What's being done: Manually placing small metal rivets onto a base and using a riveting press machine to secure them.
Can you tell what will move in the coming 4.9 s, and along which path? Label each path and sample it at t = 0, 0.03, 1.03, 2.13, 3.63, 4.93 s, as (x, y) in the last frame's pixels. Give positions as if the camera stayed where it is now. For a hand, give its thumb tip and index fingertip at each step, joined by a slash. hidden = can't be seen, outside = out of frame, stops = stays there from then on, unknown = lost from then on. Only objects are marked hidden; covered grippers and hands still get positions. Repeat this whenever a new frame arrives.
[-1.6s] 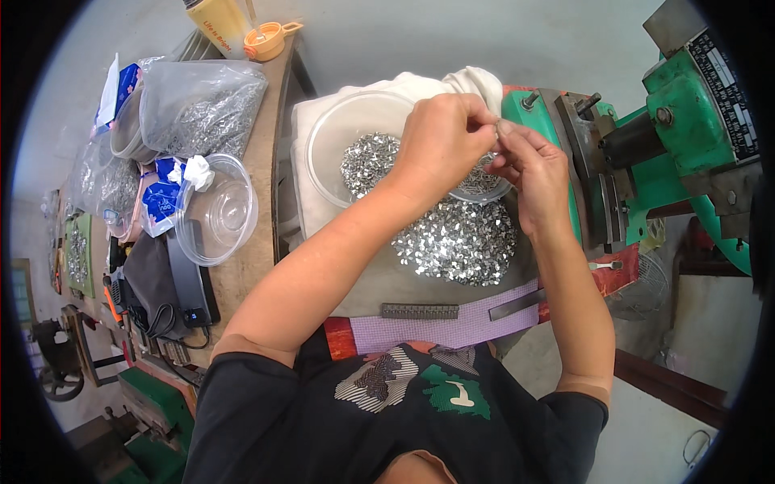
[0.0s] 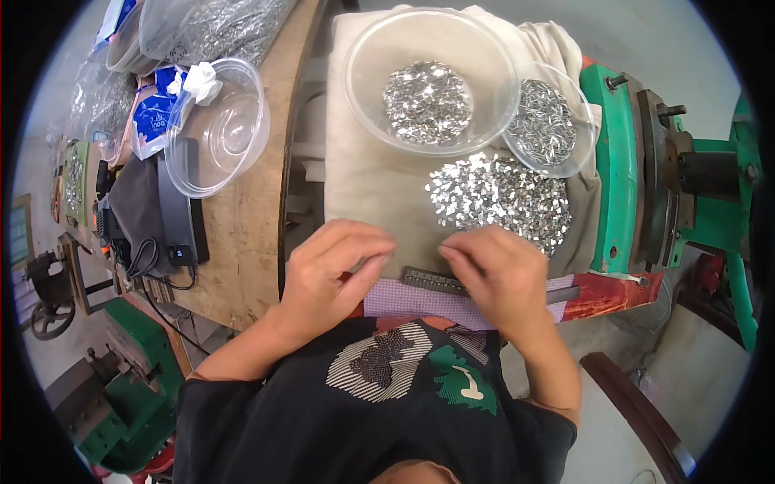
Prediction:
left hand: (386, 256)/(394, 242) (381, 263)/(388, 250) (398, 294)/(392, 275) (400, 296)/(408, 277) unknown
right hand: (455, 250)/(459, 240) (448, 255)/(452, 245) (435, 266)/(441, 260) (424, 278)/(431, 268) (429, 279)/(436, 268) (433, 281)/(445, 270)

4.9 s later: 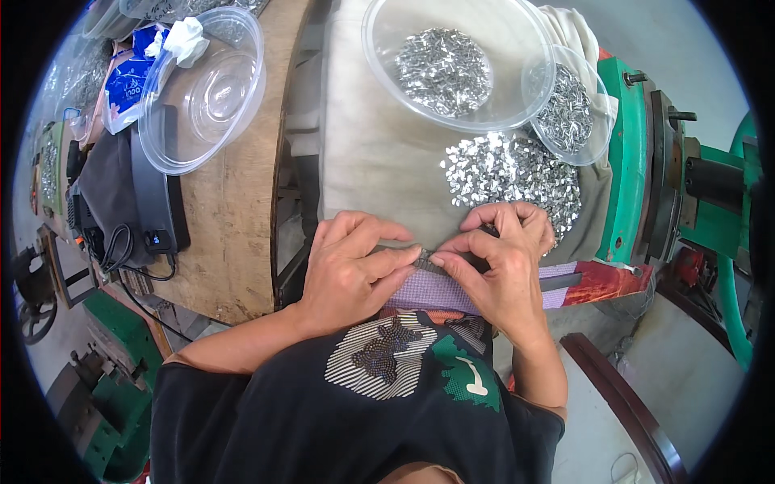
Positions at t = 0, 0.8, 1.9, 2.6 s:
right hand: (440, 264)/(452, 252) (457, 267)/(467, 257) (470, 272)/(481, 261) (478, 276)/(488, 265)

